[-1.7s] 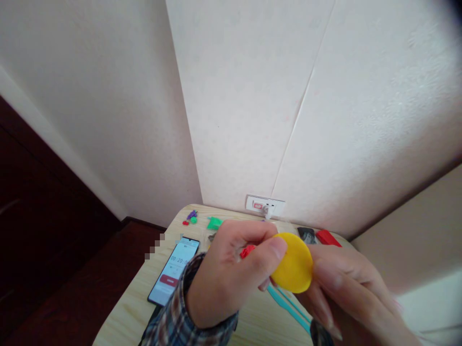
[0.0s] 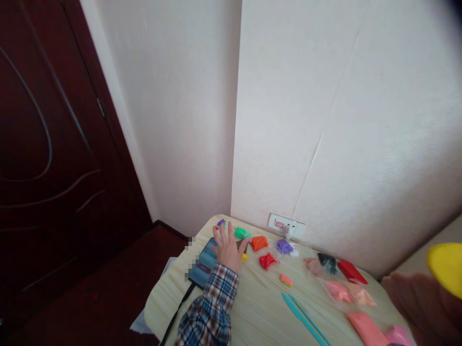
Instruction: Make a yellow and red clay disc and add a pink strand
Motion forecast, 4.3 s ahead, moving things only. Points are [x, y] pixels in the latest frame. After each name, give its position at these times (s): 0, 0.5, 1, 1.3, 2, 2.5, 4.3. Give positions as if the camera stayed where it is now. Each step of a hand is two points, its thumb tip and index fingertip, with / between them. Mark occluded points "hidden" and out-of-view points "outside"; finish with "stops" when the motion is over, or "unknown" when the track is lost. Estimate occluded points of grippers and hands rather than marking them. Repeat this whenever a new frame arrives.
yellow clay disc: hidden [339, 260] [315, 246] [307, 246] [308, 251] [307, 252] [324, 245]
left hand: [244, 236]/[232, 222] [348, 236]/[329, 261] [318, 229]/[307, 249] [305, 227]/[300, 246] [317, 231]/[311, 250] [323, 230]/[316, 252] [319, 230]/[307, 246]

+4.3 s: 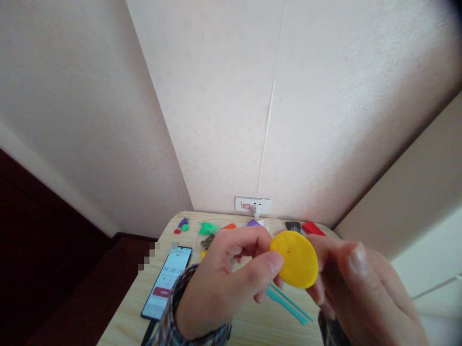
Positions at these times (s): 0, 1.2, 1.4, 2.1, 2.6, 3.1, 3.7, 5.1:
yellow clay disc: [294, 259] [296, 252] [286, 267] [259, 304] [259, 304] [259, 304] [259, 304] hidden
teal plastic clay knife: [287, 307] [287, 307] [287, 307] [287, 307] [280, 304] [270, 309] [286, 301] [284, 293]
left hand: [285, 253]/[273, 279] [279, 249]/[271, 299] [262, 250]/[258, 297] [262, 305]/[257, 312] [251, 293]/[253, 287] [246, 290]/[250, 288] [251, 293]/[252, 292] outside/[269, 312]
right hand: [337, 251]/[312, 309] [293, 261]/[298, 294] [284, 275]/[302, 314] [282, 304]/[282, 300] [280, 297]/[279, 299] [271, 304]/[269, 305] [287, 298]/[280, 292] [285, 299]/[281, 299]

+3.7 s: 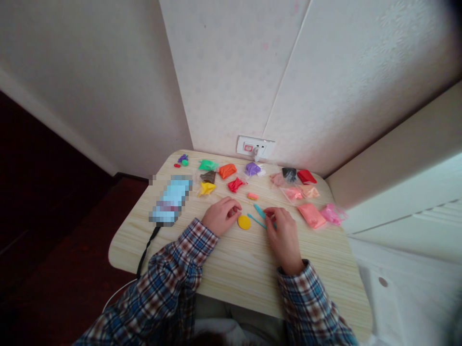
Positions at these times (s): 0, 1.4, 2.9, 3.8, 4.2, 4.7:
left hand: [239, 212]/[240, 212] [246, 249]/[251, 225] [247, 218]/[248, 216] [250, 263]/[253, 227] [250, 264]/[252, 226] [253, 265]/[254, 223]

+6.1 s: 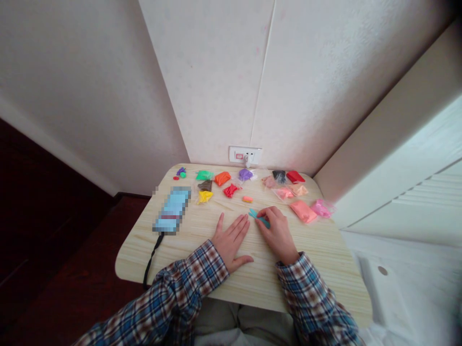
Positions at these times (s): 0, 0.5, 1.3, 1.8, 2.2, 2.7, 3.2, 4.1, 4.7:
small open bag of red clay: [231, 190] [231, 190] [227, 191] [223, 192] [225, 197] [233, 207] [234, 211] [233, 207] [226, 200]
thin teal sculpting tool: [256, 219] [256, 219] [256, 219] [258, 214] [261, 211] [249, 207] [248, 211] [244, 213] [234, 201]
left hand: [256, 261]/[251, 222] [228, 200]/[228, 181] [229, 195]/[229, 188] [229, 198]/[224, 192] [232, 202]/[229, 199] [238, 210]/[236, 214] [241, 215]/[239, 217] [241, 213]/[235, 214] [232, 206]/[226, 208]
right hand: [258, 218]/[257, 218] [271, 211]/[268, 210] [264, 214]/[265, 212] [262, 215]/[263, 218] [264, 214]/[263, 217] [258, 218]/[256, 219] [255, 219]/[252, 222] [248, 218]/[249, 226] [236, 207]/[241, 218]

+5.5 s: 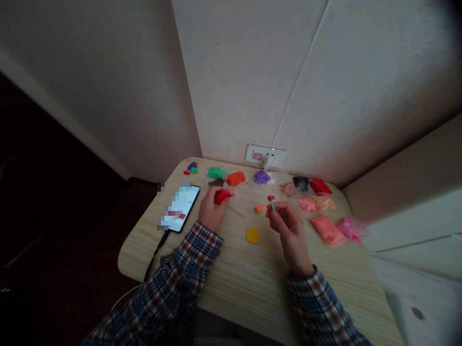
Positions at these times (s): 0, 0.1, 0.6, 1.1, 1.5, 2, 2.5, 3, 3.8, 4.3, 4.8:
yellow clay disc: [253, 235] [253, 235] [253, 235] [253, 235] [253, 235] [253, 235] [252, 239] [259, 234] [262, 231] stops
thin teal sculpting tool: [273, 207] [280, 210] [261, 213] [252, 218] [255, 218] [257, 220] [256, 232] [271, 222] [271, 218] stops
small pinch of red clay: [271, 198] [280, 201] [256, 206] [243, 215] [245, 213] [237, 206] [234, 205] [237, 206] [244, 209] stops
left hand: [228, 197]/[226, 192] [225, 199]/[224, 191] [228, 205]/[232, 191] [255, 221]/[255, 217] [253, 219]/[250, 215] [242, 207]/[238, 206] [237, 200]/[232, 203] [241, 205]/[235, 204] [244, 206]/[246, 206] [246, 211]/[245, 209] [249, 214]/[245, 211]
right hand: [271, 211]/[269, 211] [270, 211]/[265, 211] [261, 218]/[252, 207] [256, 227]/[243, 218] [258, 224]/[247, 221] [255, 225]/[249, 221] [255, 235]/[249, 235] [261, 229]/[263, 232] [265, 224]/[263, 223] [276, 218]/[265, 221] [278, 218]/[266, 223]

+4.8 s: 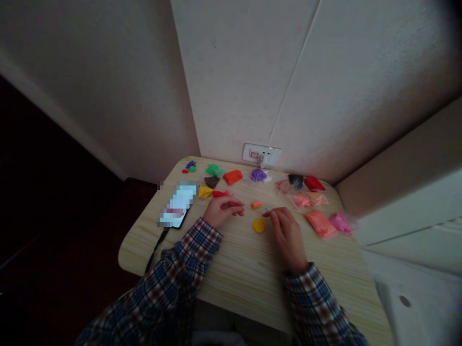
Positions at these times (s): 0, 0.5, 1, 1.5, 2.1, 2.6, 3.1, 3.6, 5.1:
thin teal sculpting tool: [268, 210] [267, 211] [272, 209] [266, 220] [254, 238] [249, 234] stops
small pinch of red clay: [241, 205] [241, 207] [241, 220] [235, 225] [242, 232] stops
left hand: [246, 209]/[242, 207] [246, 210]/[242, 208] [245, 220]/[246, 222] [237, 226]/[237, 226] [242, 231]/[244, 232] [241, 230]/[243, 230] [241, 230]/[242, 229] [241, 230]/[240, 230] [241, 235]/[241, 227]
right hand: [273, 213]/[263, 218] [272, 213]/[262, 218] [274, 214]/[267, 217] [270, 224]/[262, 221] [259, 240]/[258, 241] [256, 236]/[254, 238] [255, 238]/[251, 242] [257, 235]/[255, 235] [256, 237]/[253, 239]

